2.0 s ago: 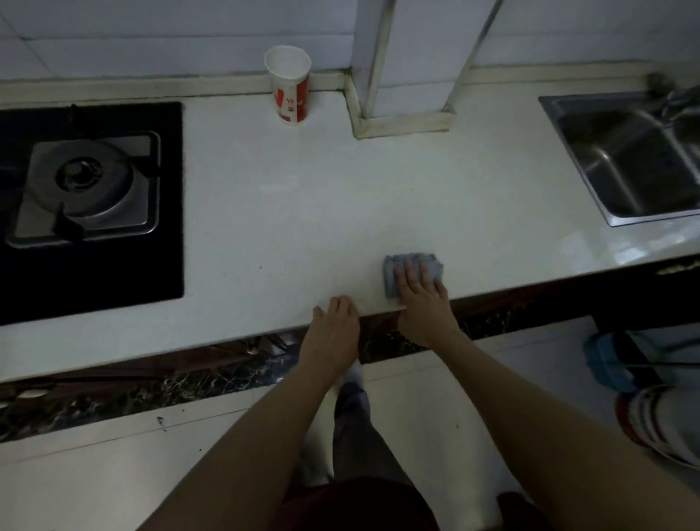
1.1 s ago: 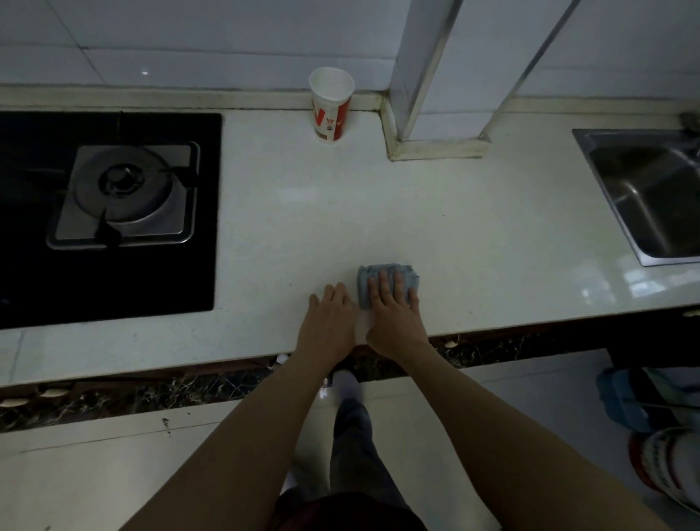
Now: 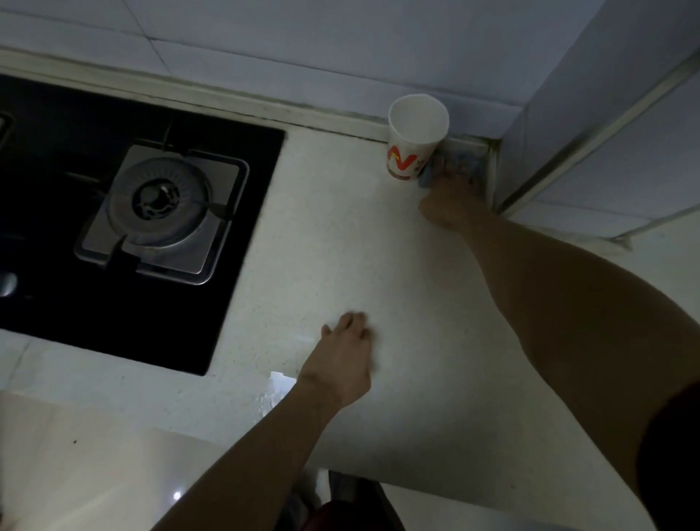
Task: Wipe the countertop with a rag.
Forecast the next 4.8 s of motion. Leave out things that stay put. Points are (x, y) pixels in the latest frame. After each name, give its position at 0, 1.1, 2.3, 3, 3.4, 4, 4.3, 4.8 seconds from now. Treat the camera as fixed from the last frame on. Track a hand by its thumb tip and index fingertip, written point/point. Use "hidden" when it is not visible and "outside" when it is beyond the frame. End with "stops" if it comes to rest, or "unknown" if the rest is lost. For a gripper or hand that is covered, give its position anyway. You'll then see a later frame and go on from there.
blue-gray folded rag: (452, 170) (386, 401) (361, 335) (396, 202) (385, 213) (288, 394) (254, 438) (277, 382)
left hand: (359, 356)/(365, 330) (273, 483)/(284, 428) (288, 412)/(299, 368) (294, 349)/(302, 314) (278, 373)/(291, 342) (212, 464)/(227, 413) (208, 481)/(226, 423) (216, 422)/(235, 393)
right hand: (428, 198)/(442, 155) (359, 446)/(378, 384) (329, 370)/(353, 317) (374, 239)/(384, 189) (356, 252)/(374, 200) (258, 441)/(279, 376) (209, 480)/(246, 421) (238, 418)/(269, 362)

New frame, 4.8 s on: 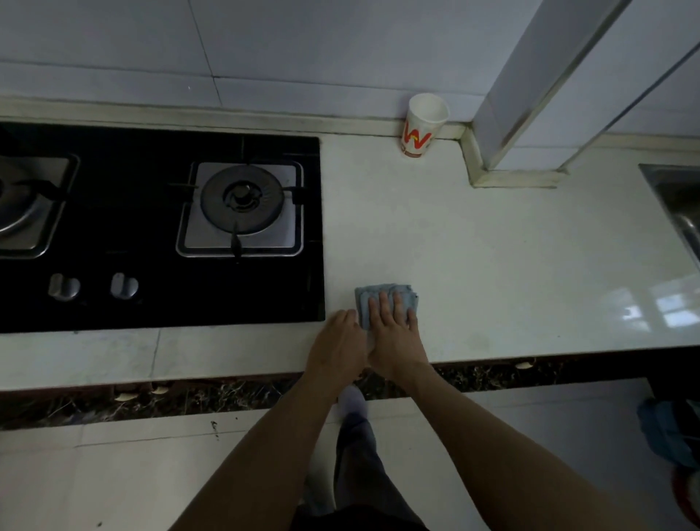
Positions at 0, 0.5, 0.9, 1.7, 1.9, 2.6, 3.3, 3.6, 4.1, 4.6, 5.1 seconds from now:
blue-gray folded rag: (386, 305) (380, 189) (374, 144) (341, 140) (343, 150) (365, 256) (341, 351) (344, 347) (467, 335) (560, 334) (635, 328)
left hand: (359, 337)/(360, 320) (355, 264)/(351, 235) (353, 260)/(350, 244) (358, 259)/(351, 238) (356, 259)/(349, 236) (350, 349)/(344, 320) (308, 401)/(305, 375) (335, 391)/(329, 380) (438, 378)/(432, 366) (544, 366)/(535, 353) (583, 362)/(578, 333)
right hand: (361, 343)/(374, 294) (359, 220)/(370, 181) (358, 167)/(365, 138) (324, 164)/(331, 134) (329, 180)/(330, 143) (351, 296)/(353, 249) (321, 402)/(327, 341) (331, 393)/(332, 340) (459, 379)/(457, 327) (549, 374)/(551, 326) (620, 362)/(627, 315)

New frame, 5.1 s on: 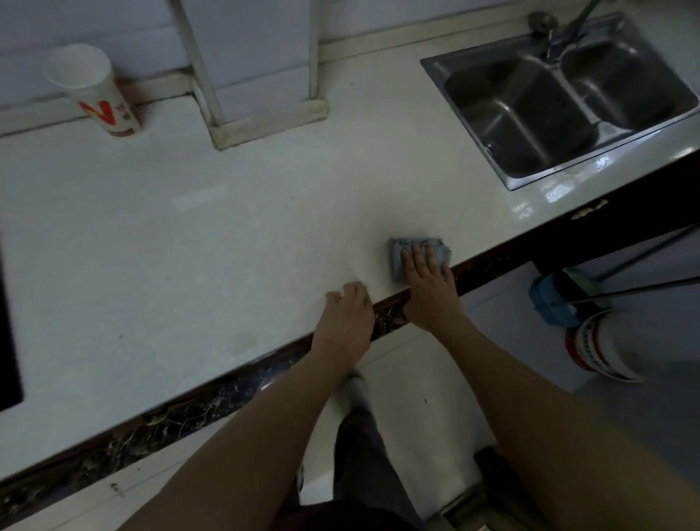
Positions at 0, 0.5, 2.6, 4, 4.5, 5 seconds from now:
blue-gray folded rag: (419, 258) (478, 189) (165, 220) (117, 334) (362, 177) (427, 209)
left hand: (363, 321)/(358, 288) (372, 307)/(363, 302) (304, 367)/(286, 331) unknown
right hand: (413, 300)/(409, 247) (465, 218)/(469, 182) (183, 249)/(153, 217) (135, 359)/(98, 345) (358, 202)/(350, 177) (415, 240)/(414, 211)

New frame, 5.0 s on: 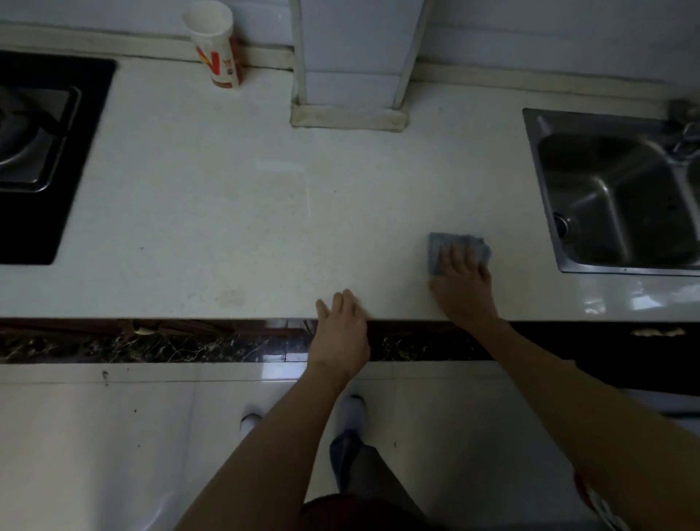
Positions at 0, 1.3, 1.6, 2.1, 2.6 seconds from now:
blue-gray folded rag: (458, 253) (419, 256) (420, 188) (495, 227) (439, 269)
left hand: (359, 334)/(353, 306) (397, 316)/(394, 299) (382, 338)/(379, 309) (393, 317)/(389, 284) (376, 330)/(376, 306)
right hand: (431, 278)/(446, 251) (413, 281)/(405, 266) (419, 203)/(410, 193) (474, 243)/(480, 229) (417, 301)/(424, 266)

